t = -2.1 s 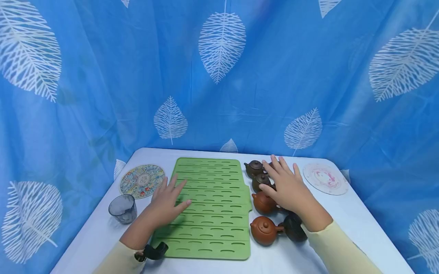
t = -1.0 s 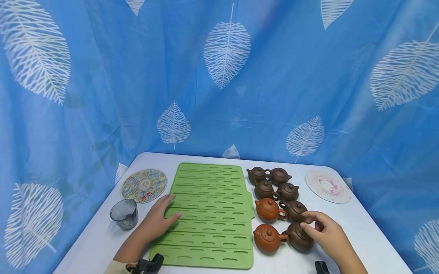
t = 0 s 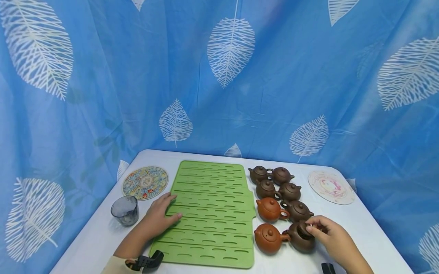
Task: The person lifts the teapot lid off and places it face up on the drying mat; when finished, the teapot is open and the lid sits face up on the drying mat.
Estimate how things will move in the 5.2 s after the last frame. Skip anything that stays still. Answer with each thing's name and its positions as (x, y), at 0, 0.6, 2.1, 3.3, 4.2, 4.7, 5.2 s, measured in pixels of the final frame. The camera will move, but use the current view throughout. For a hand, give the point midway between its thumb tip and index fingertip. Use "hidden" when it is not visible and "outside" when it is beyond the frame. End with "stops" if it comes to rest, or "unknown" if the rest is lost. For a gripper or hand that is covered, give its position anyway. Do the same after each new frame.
dark brown teapot lid: (305, 230) (311, 209) (244, 212) (227, 244) stops
right hand: (309, 226) (314, 213) (244, 216) (230, 249) (240, 230) (268, 228) (273, 238)

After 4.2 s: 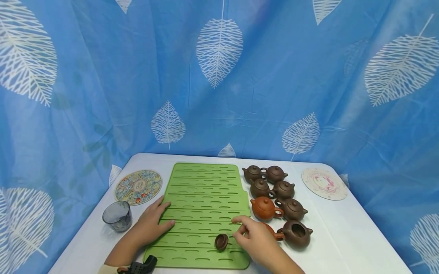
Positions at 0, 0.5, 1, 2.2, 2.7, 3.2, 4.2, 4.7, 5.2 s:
orange-red teapot lid: (263, 232) (263, 232) (264, 232) (194, 223) (181, 232) (180, 241) stops
right hand: (233, 229) (260, 226) (265, 235) (197, 225) (183, 232) (181, 243) (193, 230) (246, 199) (265, 199)

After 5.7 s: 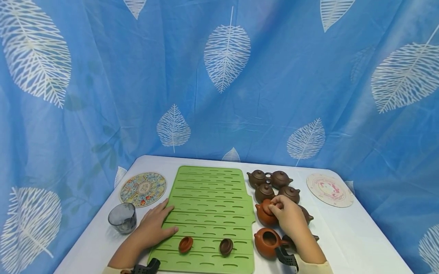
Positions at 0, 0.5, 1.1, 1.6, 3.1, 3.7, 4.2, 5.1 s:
orange-red teapot lid: (269, 207) (268, 197) (257, 199) (229, 207) (224, 217) stops
dark brown teapot lid: (299, 211) (299, 211) (299, 211) (299, 211) (299, 211) (299, 211) (300, 212) (309, 196)
right hand: (272, 205) (270, 200) (259, 201) (233, 208) (259, 201) (302, 200) (300, 207) (314, 198)

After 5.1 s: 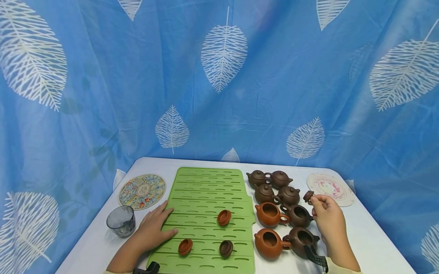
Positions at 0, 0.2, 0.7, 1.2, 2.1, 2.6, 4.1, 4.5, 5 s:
dark brown teapot lid: (309, 196) (303, 199) (301, 200) (276, 198) (213, 207) (194, 214) (194, 218) stops
right hand: (314, 198) (308, 202) (303, 203) (280, 200) (217, 208) (198, 215) (236, 196) (271, 185) (293, 188)

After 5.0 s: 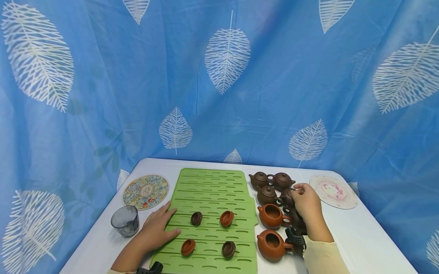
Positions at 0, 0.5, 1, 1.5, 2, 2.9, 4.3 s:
dark brown teapot lid: (291, 193) (291, 193) (291, 193) (291, 192) (293, 183) (256, 180) (231, 199)
right hand: (296, 190) (297, 192) (296, 194) (298, 193) (296, 185) (258, 180) (235, 199)

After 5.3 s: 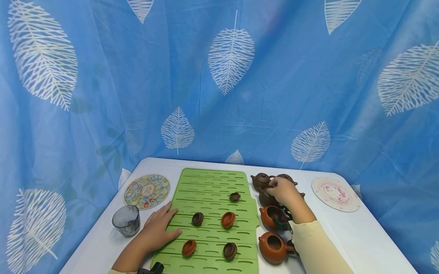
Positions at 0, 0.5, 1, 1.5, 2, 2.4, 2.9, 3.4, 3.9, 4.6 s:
dark brown teapot lid: (267, 191) (269, 191) (270, 184) (267, 186) (255, 184) (240, 183) (212, 189) (203, 196) stops
right hand: (271, 189) (272, 193) (273, 186) (270, 187) (259, 185) (242, 184) (216, 190) (207, 197) (213, 192) (264, 171)

